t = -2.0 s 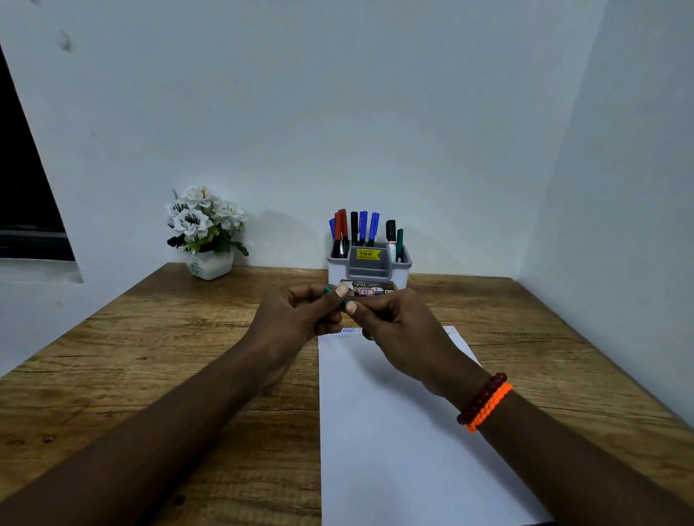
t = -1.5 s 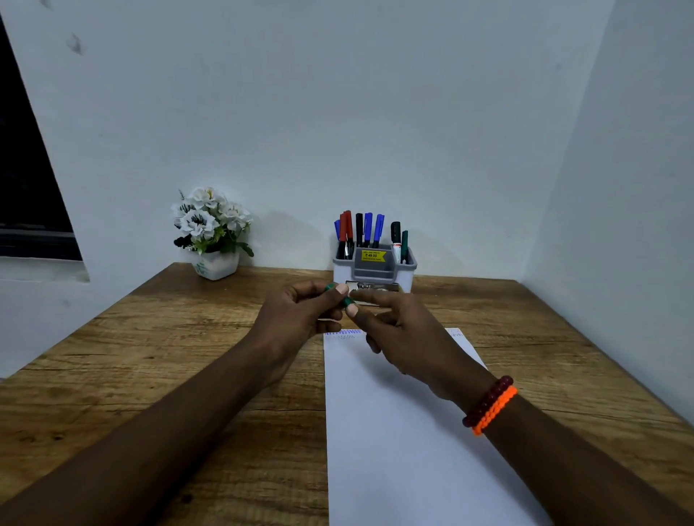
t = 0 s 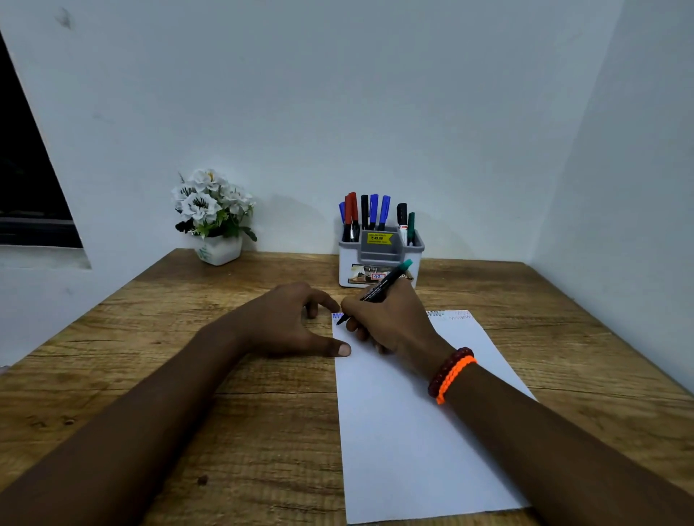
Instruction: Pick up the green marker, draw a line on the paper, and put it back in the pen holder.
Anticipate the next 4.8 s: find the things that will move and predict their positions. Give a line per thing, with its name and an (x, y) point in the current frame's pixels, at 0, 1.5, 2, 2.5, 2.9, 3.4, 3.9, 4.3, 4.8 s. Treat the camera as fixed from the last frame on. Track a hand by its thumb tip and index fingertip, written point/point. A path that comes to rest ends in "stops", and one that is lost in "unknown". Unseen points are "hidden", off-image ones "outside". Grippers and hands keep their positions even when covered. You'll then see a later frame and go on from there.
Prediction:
right hand: (348, 303)/(353, 317) (344, 302)/(353, 314) (347, 301)/(357, 309) (348, 300)/(359, 307) (348, 300)/(363, 306) (349, 298)/(365, 299) stops

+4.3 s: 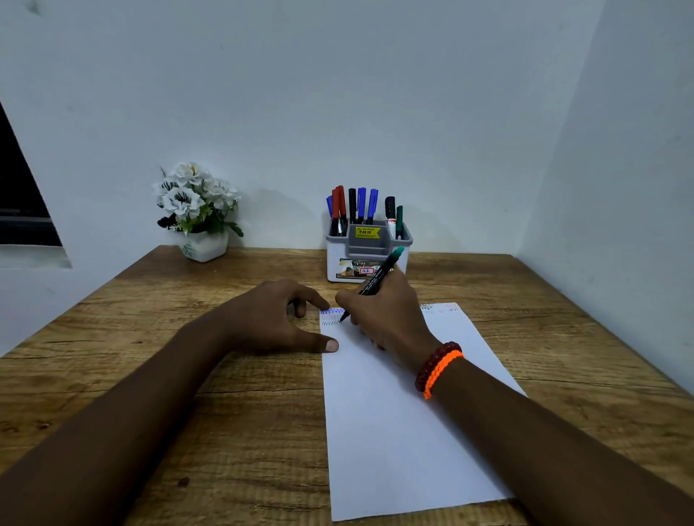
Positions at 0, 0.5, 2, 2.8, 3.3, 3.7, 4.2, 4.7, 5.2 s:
green marker with black barrel: (373, 283) (374, 282) (383, 282) (407, 276) (402, 273) (407, 264) (402, 268) (381, 275) (374, 279)
green marker cap: hidden hidden hidden hidden (308, 274) (326, 278) (330, 272) (341, 277) (336, 281)
left hand: (335, 340)/(334, 303) (336, 339)/(334, 303) (336, 339)/(333, 303) (318, 304)/(323, 288) (325, 274)/(335, 273) (320, 265)/(322, 268) (322, 264)/(322, 265) (331, 280)/(328, 274) (325, 283)/(324, 279)
right hand: (342, 293)/(357, 291) (345, 294)/(356, 291) (354, 293)/(364, 287) (375, 277)/(377, 292) (372, 281)/(374, 278) (390, 258)/(379, 261) (382, 263)/(374, 267) (354, 273)/(353, 278) (351, 265)/(342, 279)

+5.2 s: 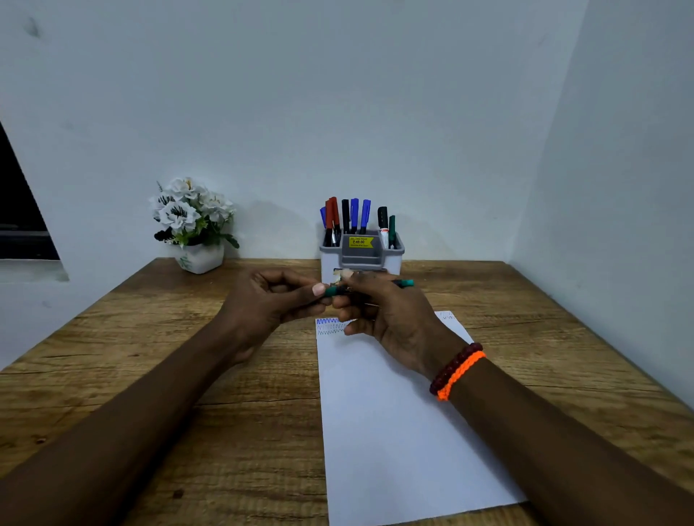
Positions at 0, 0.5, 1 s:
green marker with black barrel: (367, 287) (337, 321) (388, 255)
green marker cap: (329, 291) (320, 285) (399, 218)
left hand: (318, 293)/(318, 289) (317, 284)/(315, 261) (340, 322)/(334, 312)
right hand: (344, 275)/(335, 288) (339, 328)/(335, 320) (390, 251)/(400, 208)

